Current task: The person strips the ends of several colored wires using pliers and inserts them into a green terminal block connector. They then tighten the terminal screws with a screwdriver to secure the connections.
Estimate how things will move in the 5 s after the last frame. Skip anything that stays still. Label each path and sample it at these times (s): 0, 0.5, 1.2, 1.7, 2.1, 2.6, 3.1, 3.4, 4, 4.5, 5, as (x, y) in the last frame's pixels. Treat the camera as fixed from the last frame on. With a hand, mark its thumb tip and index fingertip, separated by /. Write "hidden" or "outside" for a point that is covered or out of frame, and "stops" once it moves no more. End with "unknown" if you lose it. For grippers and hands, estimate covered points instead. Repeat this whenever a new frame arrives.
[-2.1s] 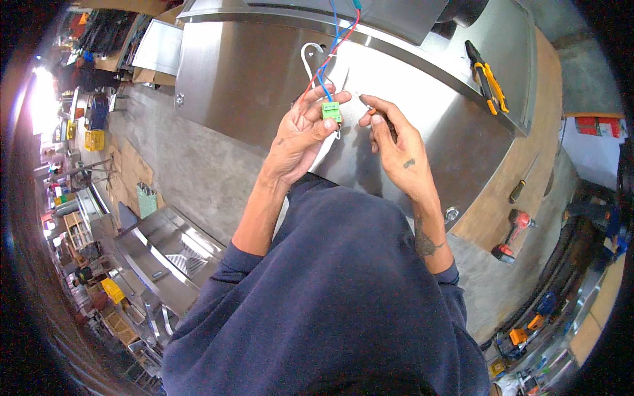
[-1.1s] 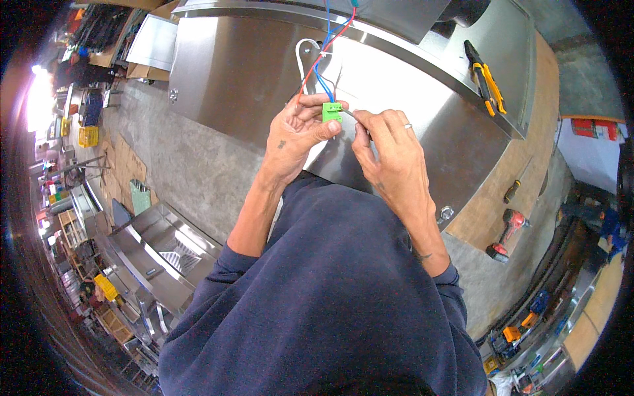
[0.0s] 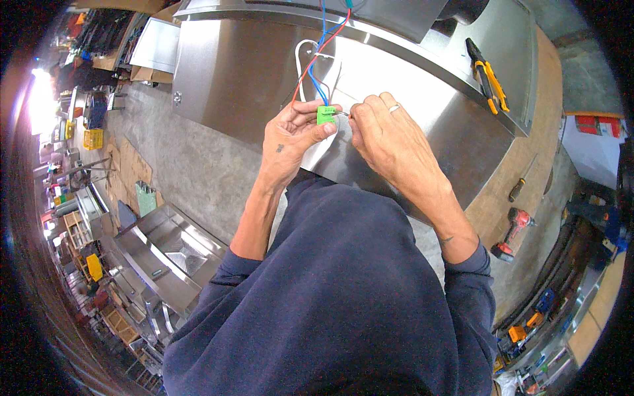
small orange and black screwdriver: (349, 116) (344, 116) (348, 115) (347, 114) (346, 116) (345, 114) (346, 114) (341, 117) (351, 115) (345, 119) (368, 123)
right hand: (355, 127)/(358, 117) (356, 126)/(364, 121) (352, 125)/(359, 116) (356, 124)/(360, 117) (352, 125)/(358, 118) (350, 123)/(364, 117) (353, 124)/(365, 117) (352, 122)/(364, 118) (357, 122)/(366, 118) (349, 128)/(363, 122) (370, 118)/(374, 123)

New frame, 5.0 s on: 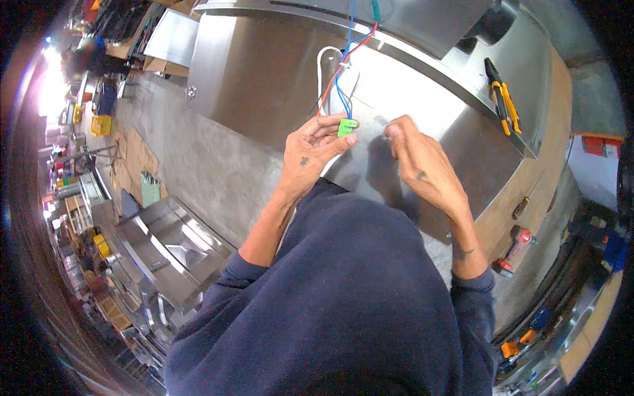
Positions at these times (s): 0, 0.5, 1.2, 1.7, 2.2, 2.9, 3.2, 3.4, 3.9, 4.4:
green terminal block connector: (348, 128) (355, 134) (358, 139) (351, 138) (348, 111) (322, 77) (327, 87) (334, 113) (337, 129) (337, 128)
small orange and black screwdriver: (387, 137) (372, 124) (368, 134) (371, 136) (373, 118) (348, 77) (355, 87) (361, 114) (363, 125) (363, 126)
bunch of red, blue and brown wires: (338, 79) (351, 79) (336, 83) (331, 84) (324, 70) (307, 49) (312, 51) (318, 66) (317, 77) (317, 78)
left hand: (353, 140)/(347, 118) (344, 153)/(343, 136) (325, 108)/(337, 110) (323, 111)/(329, 105) (312, 85)/(321, 85) (290, 58)/(302, 56) (295, 64)/(305, 64) (305, 78)/(312, 77) (311, 93)/(312, 86) (317, 99)/(315, 88)
right hand: (390, 132)/(393, 137) (357, 123)/(352, 127) (353, 146)/(350, 129) (345, 146)/(351, 128) (350, 120)/(348, 103) (330, 83)/(326, 73) (331, 94)/(329, 81) (337, 119)/(335, 103) (340, 135)/(341, 117) (340, 136)/(341, 117)

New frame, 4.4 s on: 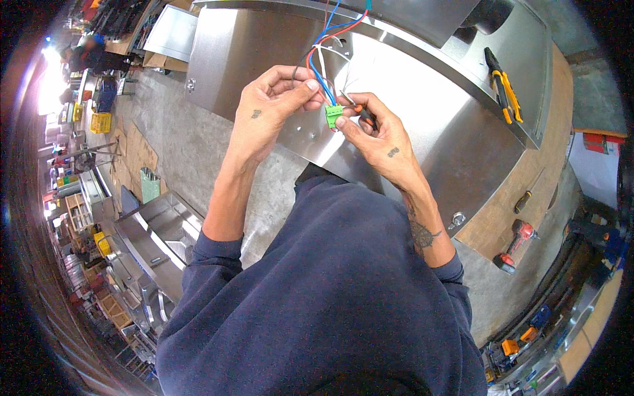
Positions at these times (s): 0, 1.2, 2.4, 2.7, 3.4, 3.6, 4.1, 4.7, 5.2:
green terminal block connector: (334, 115) (334, 122) (356, 102) (354, 103) (357, 106) (358, 107) (358, 110) (358, 114) (360, 101)
small orange and black screwdriver: (361, 112) (361, 115) (407, 107) (388, 112) (385, 114) (385, 113) (377, 110) (380, 115) (390, 79)
bunch of red, blue and brown wires: (313, 64) (326, 68) (345, 57) (346, 56) stops
left hand: (313, 85)/(311, 75) (332, 107)/(322, 78) (352, 119)/(351, 84) (350, 119)/(350, 85) unknown
right hand: (337, 123)/(338, 104) (338, 124)/(338, 108) (396, 109)/(396, 94) (383, 121)/(382, 105) (387, 122)/(383, 104) (387, 123)/(382, 105) (392, 130)/(379, 106) (385, 124)/(383, 111) (378, 96)/(386, 80)

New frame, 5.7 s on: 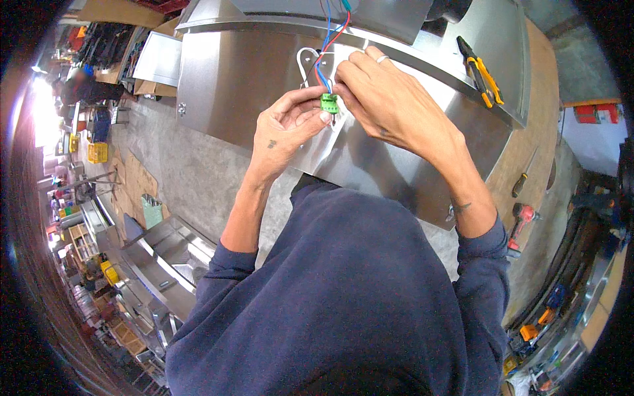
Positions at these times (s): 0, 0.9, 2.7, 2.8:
green terminal block connector: (330, 103) (334, 116) (333, 125) (332, 124)
small orange and black screwdriver: (366, 46) (354, 109) (347, 120) (346, 119)
left hand: (325, 116)/(322, 91) (334, 128)/(334, 103) (332, 136)/(334, 112) (332, 136)/(334, 112)
right hand: (346, 97)/(347, 79) (362, 114)/(365, 105) (356, 131)/(363, 121) (355, 130)/(364, 122)

